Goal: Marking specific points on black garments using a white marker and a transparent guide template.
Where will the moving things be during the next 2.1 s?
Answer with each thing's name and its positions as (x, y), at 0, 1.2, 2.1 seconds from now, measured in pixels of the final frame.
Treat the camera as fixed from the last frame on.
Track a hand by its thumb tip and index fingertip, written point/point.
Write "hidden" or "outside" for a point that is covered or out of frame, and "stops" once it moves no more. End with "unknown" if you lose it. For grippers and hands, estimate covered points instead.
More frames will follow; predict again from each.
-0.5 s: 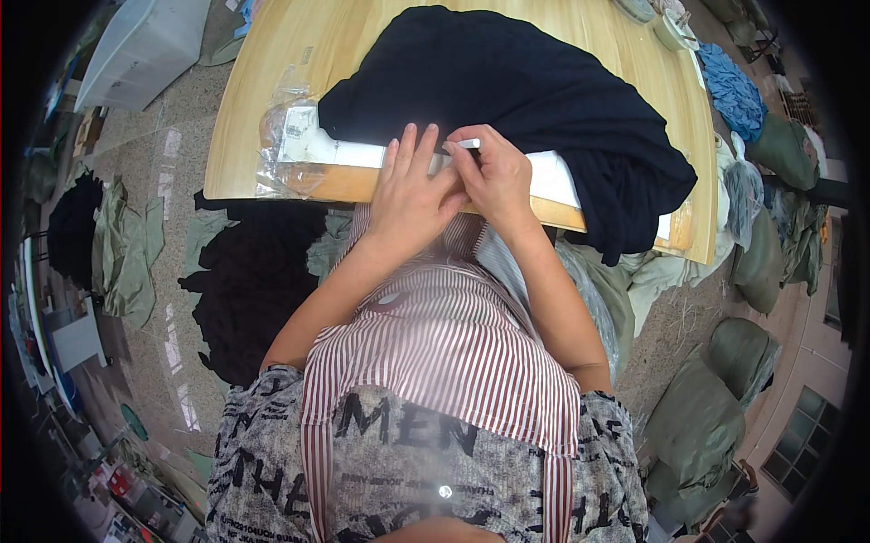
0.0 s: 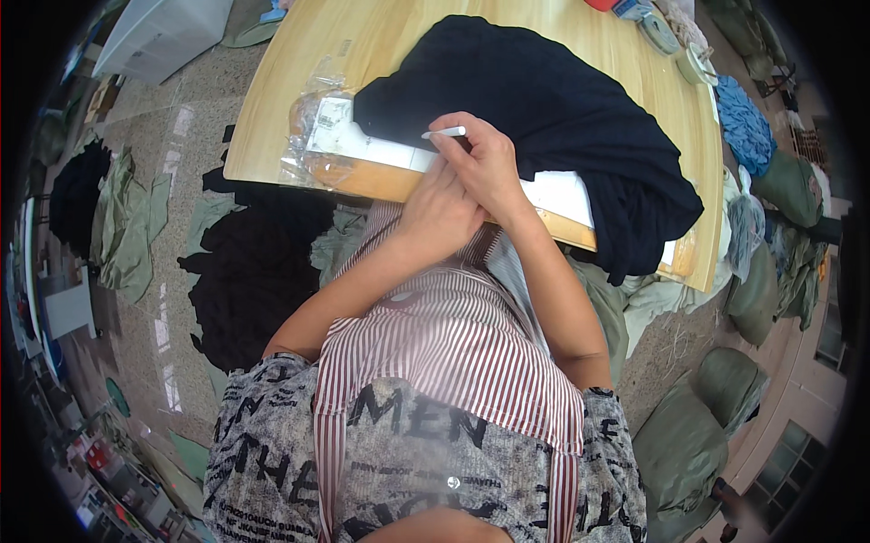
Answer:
black garment: (537, 109) (547, 103) (281, 31)
white marker: (446, 132) (603, 145) (586, 122)
left hand: (485, 201)/(485, 166) (498, 120)/(495, 109) unknown
right hand: (440, 136)/(441, 126) (608, 138)/(593, 155) (586, 121)/(566, 95)

